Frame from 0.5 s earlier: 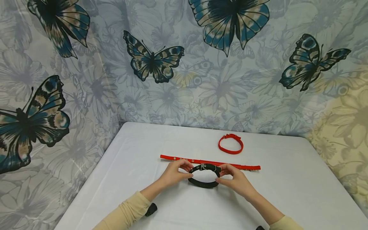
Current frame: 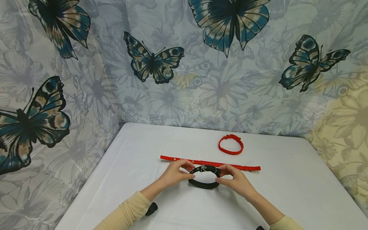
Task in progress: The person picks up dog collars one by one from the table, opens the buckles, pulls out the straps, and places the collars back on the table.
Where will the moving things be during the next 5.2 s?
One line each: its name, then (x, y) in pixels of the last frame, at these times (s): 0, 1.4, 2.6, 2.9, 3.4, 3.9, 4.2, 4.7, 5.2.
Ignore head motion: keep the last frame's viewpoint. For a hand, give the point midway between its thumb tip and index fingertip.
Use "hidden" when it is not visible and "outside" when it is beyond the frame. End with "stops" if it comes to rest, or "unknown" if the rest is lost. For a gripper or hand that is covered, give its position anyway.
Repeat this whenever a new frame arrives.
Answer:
left hand: (200, 173) (205, 172) (213, 174) (214, 175) (215, 173) (214, 171) (214, 171) (218, 174) (218, 172)

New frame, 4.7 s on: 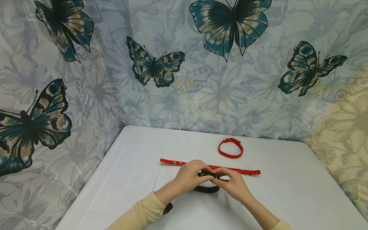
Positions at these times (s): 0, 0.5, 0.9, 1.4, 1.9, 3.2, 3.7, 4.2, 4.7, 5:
black dog collar: (207, 181) (207, 182) (207, 181) (204, 185) (204, 188) (213, 194) stops
left hand: (218, 177) (218, 175) (218, 173) (215, 168) (217, 168) (207, 167) (209, 167) (211, 168) (210, 168) (209, 179)

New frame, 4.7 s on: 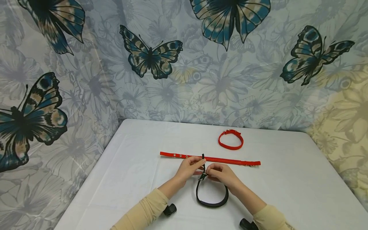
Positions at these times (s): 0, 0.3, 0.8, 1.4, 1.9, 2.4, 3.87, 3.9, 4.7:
left hand: (210, 161) (209, 172) (207, 179) (208, 177) stops
right hand: (212, 172) (214, 171) (216, 170) stops

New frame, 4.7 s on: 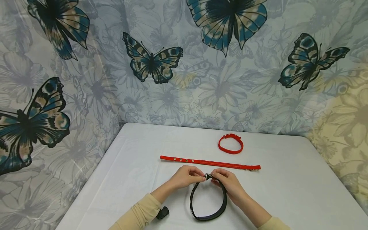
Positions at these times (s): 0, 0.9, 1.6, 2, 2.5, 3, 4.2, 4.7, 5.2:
black dog collar: (208, 198) (209, 204) (209, 194) (211, 178) (211, 179) (211, 181) (215, 183) stops
left hand: (210, 179) (201, 173) (179, 159) (173, 162) (173, 172) (171, 180) (196, 180) (216, 165) (225, 150)
right hand: (217, 173) (221, 176) (244, 166) (256, 170) (259, 182) (263, 189) (248, 177) (245, 164) (250, 150)

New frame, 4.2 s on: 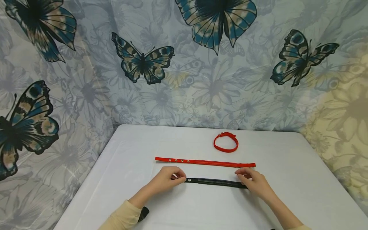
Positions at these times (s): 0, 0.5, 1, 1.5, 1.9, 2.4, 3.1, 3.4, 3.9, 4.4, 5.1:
red dog collar: (226, 142) (226, 142) (226, 142) (226, 142) (227, 143) (219, 145) (207, 158) (203, 168) (203, 184) (203, 189) (203, 189)
left hand: (191, 180) (210, 164) (220, 149) (218, 141) (219, 142) (213, 146) (200, 164) (197, 173) (194, 191) stops
right hand: (242, 175) (239, 162) (244, 148) (247, 146) (244, 147) (235, 149) (222, 162) (219, 171) (218, 188) (217, 192) (219, 193)

